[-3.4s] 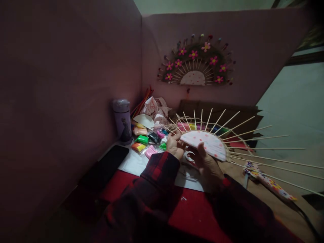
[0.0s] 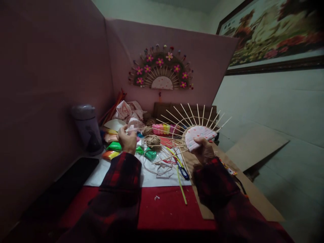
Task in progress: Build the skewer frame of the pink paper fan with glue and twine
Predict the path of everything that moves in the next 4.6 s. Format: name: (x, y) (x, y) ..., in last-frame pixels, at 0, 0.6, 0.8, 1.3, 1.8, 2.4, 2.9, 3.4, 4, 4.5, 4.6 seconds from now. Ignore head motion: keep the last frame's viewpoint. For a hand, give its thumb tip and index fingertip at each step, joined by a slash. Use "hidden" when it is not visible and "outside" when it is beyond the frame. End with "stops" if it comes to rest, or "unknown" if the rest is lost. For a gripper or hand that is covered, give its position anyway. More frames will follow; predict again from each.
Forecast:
strand of jute twine: (139, 134) (146, 130) (150, 131) (152, 132) (152, 133) (150, 131) (148, 131) (144, 130) (146, 133) (147, 138) (144, 137)
left hand: (137, 131)/(134, 127) (146, 131)/(146, 129) (151, 131)/(155, 131) (149, 129)/(156, 132) (151, 133)/(152, 132) (150, 132)/(148, 130) (148, 131)/(145, 128) (145, 127)/(145, 130) (147, 130)/(148, 136) (149, 141)/(148, 139) (145, 139)/(146, 137)
right hand: (194, 139)/(196, 141) (194, 138)/(195, 140) (194, 139)/(195, 140) (193, 139)/(195, 140) (193, 140)/(193, 142) (194, 138)/(195, 141) (194, 138)/(196, 140) (197, 137)/(198, 139) (200, 136)/(202, 139) (204, 137)/(204, 140) (206, 137)/(206, 140)

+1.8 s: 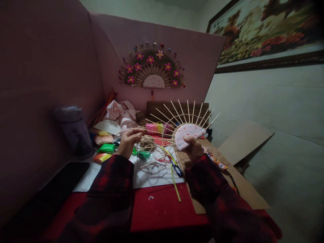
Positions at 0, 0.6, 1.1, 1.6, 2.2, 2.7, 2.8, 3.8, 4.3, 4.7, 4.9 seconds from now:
pink paper fan with skewer spokes: (187, 132) (188, 132) (190, 132) (193, 131) (194, 131) (193, 130) (193, 130) (185, 133) stops
strand of jute twine: (143, 133) (141, 131) (139, 132) (135, 130) (138, 133) (139, 138) (136, 138) (159, 144) (157, 143) (161, 144) (161, 144)
left hand: (142, 134)/(144, 132) (141, 132)/(139, 130) (139, 131)/(136, 129) (136, 127)/(136, 130) (139, 130)/(140, 137) (141, 141)/(141, 139) (138, 139)/(138, 137) (159, 148)/(163, 139) (159, 142)/(158, 135) (161, 143)/(161, 141) (162, 143)/(161, 143)
right hand: (184, 138)/(185, 140) (185, 136)/(186, 139) (186, 136)/(187, 138) (188, 134)/(189, 136) (191, 134)/(193, 136) (194, 134)/(195, 137) (196, 134)/(197, 138) (184, 136)/(184, 138) (183, 136)/(182, 137) (182, 137)/(181, 135) (181, 137)/(182, 135)

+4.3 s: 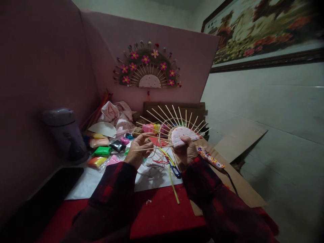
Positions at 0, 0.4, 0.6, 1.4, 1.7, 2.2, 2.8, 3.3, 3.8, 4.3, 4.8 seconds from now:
pink paper fan with skewer spokes: (182, 134) (180, 134) (180, 134) (181, 134) (181, 134) (178, 136) (172, 134) (170, 128) (192, 116) (175, 120) (135, 125)
strand of jute twine: (154, 145) (159, 146) (159, 146) (159, 147) (159, 147) (156, 143) (154, 139) (170, 126) (211, 149) (188, 157) (172, 167)
left hand: (156, 144)/(155, 136) (158, 145)/(158, 142) (159, 145)/(158, 144) (159, 147)/(157, 145) (159, 145)/(156, 147) (155, 142)/(153, 142) (155, 140)/(156, 138) (163, 121)/(171, 121) (188, 135)/(189, 130) (173, 127)/(175, 130) (130, 120)/(130, 118)
right hand: (180, 137)/(180, 138) (179, 138)/(178, 136) (179, 138)/(179, 135) (178, 138)/(178, 136) (177, 138)/(177, 137) (176, 139)/(176, 138) (173, 134)/(171, 137) (174, 142)/(178, 130) (182, 125)/(181, 131) (177, 125)/(174, 124) (186, 156)/(175, 166)

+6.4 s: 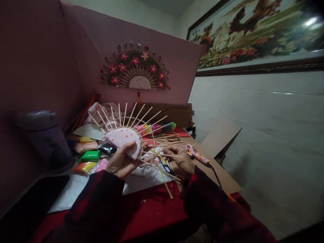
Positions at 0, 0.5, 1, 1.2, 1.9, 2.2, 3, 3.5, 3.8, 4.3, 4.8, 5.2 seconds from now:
floral hot glue gun: (196, 154) (193, 151) (206, 140) (198, 150) (173, 160) (172, 160) (173, 160) (172, 158) stops
strand of jute twine: (162, 154) (154, 159) stops
right hand: (165, 149)/(164, 151) (196, 157)/(193, 148) (201, 147)/(199, 146) (192, 159)/(191, 172) (170, 167)/(175, 182) (169, 167)/(174, 182) (169, 168)/(172, 180) unknown

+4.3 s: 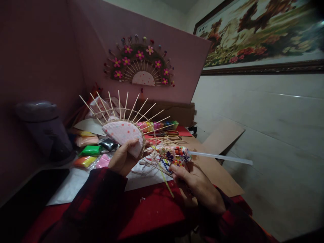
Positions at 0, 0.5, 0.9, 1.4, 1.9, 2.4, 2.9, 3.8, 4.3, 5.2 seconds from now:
floral hot glue gun: (176, 155) (177, 154) (175, 155) (188, 142) (196, 154) (197, 156) (200, 161) stops
strand of jute twine: (155, 157) (155, 157) (155, 157) (155, 157) (155, 157) (155, 157) (165, 152) (159, 154) (157, 154) (156, 154)
left hand: (139, 140)/(143, 139) (139, 141)/(143, 139) (139, 141)/(142, 139) (138, 141)/(141, 139) (134, 138)/(137, 134) (132, 138)/(137, 134) (134, 139)/(139, 136) (136, 141)/(140, 138) (137, 141)/(141, 139) (137, 142)/(142, 140)
right hand: (172, 164)/(177, 177) (172, 163)/(177, 178) (171, 163)/(178, 179) (183, 150)/(182, 166) (196, 157)/(197, 153) (178, 157)/(172, 148) (168, 149)/(168, 154) (162, 152)/(165, 156) (160, 152)/(161, 156) (157, 156)/(158, 156)

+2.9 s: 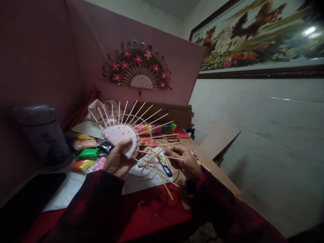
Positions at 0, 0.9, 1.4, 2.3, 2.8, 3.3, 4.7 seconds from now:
pink paper fan with skewer spokes: (123, 136) (125, 139) (126, 139) (126, 139) (127, 139) (125, 138) (133, 140)
strand of jute twine: (163, 154) (158, 156) (155, 156) (155, 157) (161, 150) (175, 144) (159, 153)
left hand: (133, 142)/(137, 139) (135, 144)/(138, 141) (136, 144)/(140, 141) (136, 145)/(141, 143) (135, 144)/(141, 142) (134, 143)/(140, 141) (138, 151)/(142, 149)
right hand: (166, 151)/(167, 156) (161, 154)/(163, 158) (158, 155)/(160, 158) (156, 158)/(156, 158) (162, 151)/(164, 153) (184, 145)/(186, 142) (156, 153)/(159, 152)

